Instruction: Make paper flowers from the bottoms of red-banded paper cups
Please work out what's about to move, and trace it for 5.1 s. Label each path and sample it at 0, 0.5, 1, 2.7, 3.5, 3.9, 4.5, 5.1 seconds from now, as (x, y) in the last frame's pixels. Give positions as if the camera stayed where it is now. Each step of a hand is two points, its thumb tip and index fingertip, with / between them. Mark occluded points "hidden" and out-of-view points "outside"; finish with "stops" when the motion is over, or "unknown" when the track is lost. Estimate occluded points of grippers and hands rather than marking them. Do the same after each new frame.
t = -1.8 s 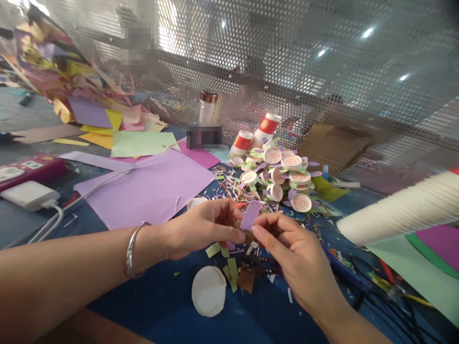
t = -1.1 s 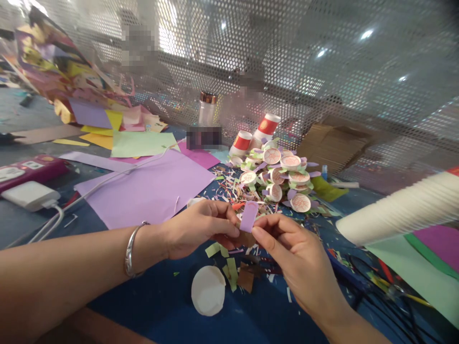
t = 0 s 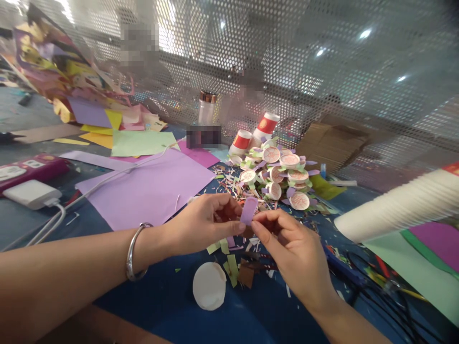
small cardboard square with purple paper tab: (247, 228) (244, 227) (243, 230) (241, 209) (246, 220) (247, 225) stops
blue hot glue gun: (344, 269) (344, 269) (344, 269) (340, 239) (337, 251) (334, 261) stops
left hand: (250, 228)/(239, 223) (241, 226)/(240, 212) (253, 241)/(248, 217) (247, 225)/(242, 200) (249, 236)/(247, 211) (251, 243)/(249, 215) stops
right hand: (255, 222)/(253, 225) (251, 222)/(252, 225) (248, 227)/(250, 227) (338, 247)/(332, 239) unknown

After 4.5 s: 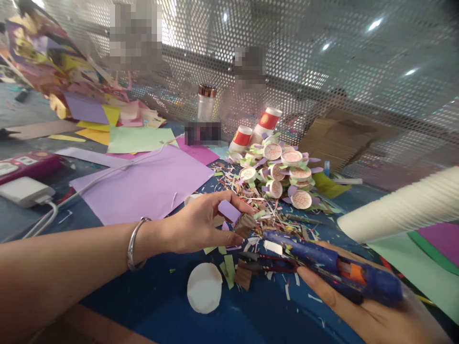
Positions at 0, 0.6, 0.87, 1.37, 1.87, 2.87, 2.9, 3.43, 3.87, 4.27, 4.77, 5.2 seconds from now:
small cardboard square with purple paper tab: (245, 226) (244, 226) (244, 226) (244, 217) (244, 209) (243, 205) (243, 205) (239, 201) (235, 198) (243, 219) (244, 228) (245, 231)
short purple paper strip: (226, 238) (226, 238) (226, 238) (226, 238) (226, 238) (226, 238) (226, 238) (226, 238) (239, 246) (257, 227) (255, 228) (255, 232)
blue hot glue gun: (335, 267) (335, 267) (333, 267) (349, 261) (336, 259) (312, 257) (312, 257) (312, 257) (312, 257) hidden hidden hidden
left hand: (245, 245)/(247, 216) (245, 245)/(248, 216) (244, 244)/(248, 217) (248, 235)/(247, 206) (245, 225)/(244, 199) (248, 222)/(246, 196) (247, 221)/(246, 196) (246, 217)/(241, 190) (244, 216)/(236, 190) (247, 239)/(245, 211) (253, 250)/(251, 222) (252, 256)/(251, 224)
right hand: (303, 270)/(295, 246) (305, 271)/(296, 253) (303, 272)/(295, 253) (311, 262)/(301, 252) unknown

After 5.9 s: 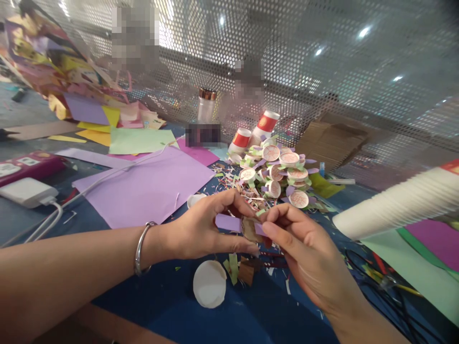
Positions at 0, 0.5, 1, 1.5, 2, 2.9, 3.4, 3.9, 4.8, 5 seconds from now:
small cardboard square with purple paper tab: (249, 229) (246, 222) (255, 222) (252, 220) (247, 210) hidden hidden hidden hidden hidden
short purple paper strip: (260, 229) (263, 232) (266, 235) (266, 233) (263, 220) hidden hidden hidden hidden hidden
left hand: (260, 255)/(249, 219) (261, 228)/(238, 218) (254, 248)/(249, 234) (255, 235)/(250, 236) (248, 220)/(240, 226) (241, 219)/(232, 199) (261, 214)/(258, 244) (257, 216)/(244, 237) (248, 210)/(234, 234) (250, 229)/(254, 235)
right hand: (264, 221)/(268, 224) (256, 226)/(254, 230) (263, 220)/(259, 223) (261, 218)/(256, 224) (274, 208)/(263, 207) (271, 215)/(258, 215) (280, 212)/(265, 212) (275, 216)/(263, 214) (272, 219)/(260, 223) (272, 218)/(261, 220)

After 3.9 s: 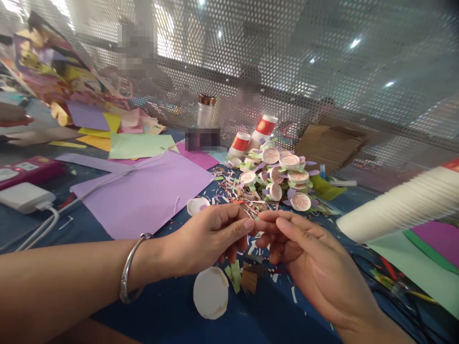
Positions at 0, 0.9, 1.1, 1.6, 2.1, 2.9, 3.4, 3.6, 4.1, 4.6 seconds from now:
left hand: (259, 219)/(246, 241) (249, 212)/(235, 238) (252, 232)/(256, 239) (256, 233)/(249, 249) (259, 231)/(231, 251) (259, 238)/(237, 248) (262, 246)/(247, 256) (260, 241)/(243, 251) (256, 219)/(237, 241) (222, 201)/(227, 203)
right hand: (277, 218)/(264, 216) (274, 222)/(262, 226) (274, 221)/(263, 223) (259, 234)/(252, 227) (257, 237)/(250, 234) (265, 229)/(269, 256) (263, 232)/(272, 263) (263, 230)/(264, 251) (266, 227)/(278, 259) (254, 230)/(260, 247)

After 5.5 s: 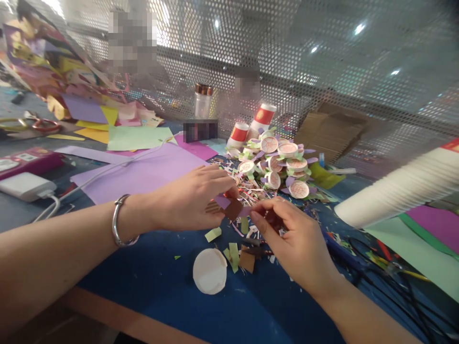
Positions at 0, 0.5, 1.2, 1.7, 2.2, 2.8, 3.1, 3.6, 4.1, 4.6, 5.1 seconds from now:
small cardboard square with purple paper tab: (233, 209) (240, 206) (242, 199) (238, 186) (241, 173) (239, 202) (239, 216) (238, 219) (239, 216) (240, 213) (241, 210)
short purple paper strip: (245, 211) (257, 202) (259, 198) (256, 185) (262, 171) (258, 204) (256, 220) (252, 222) (248, 224) (252, 219) (256, 214)
left hand: (219, 209)/(235, 204) (226, 209)/(239, 198) (230, 203)/(239, 189) (233, 197)/(233, 179) (238, 190)/(233, 166) (237, 197)/(241, 201) (239, 204)/(244, 209) (234, 206)/(234, 221) (240, 218)/(242, 230) (239, 218)/(245, 231) (233, 211)/(243, 213)
right hand: (253, 213)/(252, 216) (257, 206)/(258, 193) (252, 208)/(250, 210) (251, 216)/(257, 222) (248, 224)/(251, 229) (268, 198)/(257, 222) (253, 212)/(262, 230) (249, 215)/(258, 231) (248, 223)/(259, 235) (246, 225)/(252, 231) (261, 204)/(258, 214)

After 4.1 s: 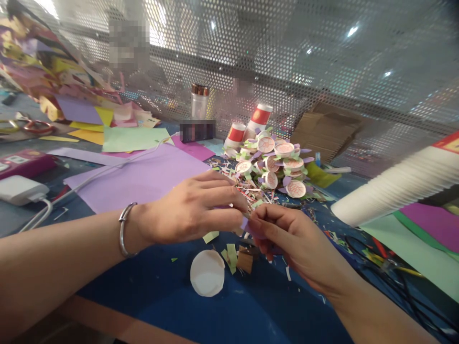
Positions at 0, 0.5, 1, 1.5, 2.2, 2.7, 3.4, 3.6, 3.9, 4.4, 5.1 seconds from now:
small cardboard square with purple paper tab: (236, 217) (237, 214) (238, 211) (239, 216) (238, 206) (234, 204) (233, 197) (234, 197) (234, 195) (240, 208) (251, 207)
short purple paper strip: (245, 225) (249, 219) (253, 215) (254, 214) (256, 212) (250, 210) (250, 202) (249, 204) (250, 201) hidden hidden
left hand: (236, 219)/(239, 231) (236, 218)/(241, 231) (230, 212)/(240, 214) (234, 227)/(237, 213) (237, 206)/(235, 203) (233, 200)/(227, 198) (231, 193)/(224, 188) (233, 194)/(225, 189) (232, 193)/(225, 189) (242, 207)/(235, 203) (248, 211)/(248, 217)
right hand: (245, 224)/(256, 236) (243, 226)/(249, 231) (258, 204)/(255, 214) (243, 219)/(242, 222) (249, 213)/(248, 205) (247, 217)/(247, 199) (261, 201)/(258, 213) (257, 205)/(256, 217) (259, 203)/(257, 211) (242, 220)/(241, 198) (260, 204)/(260, 187)

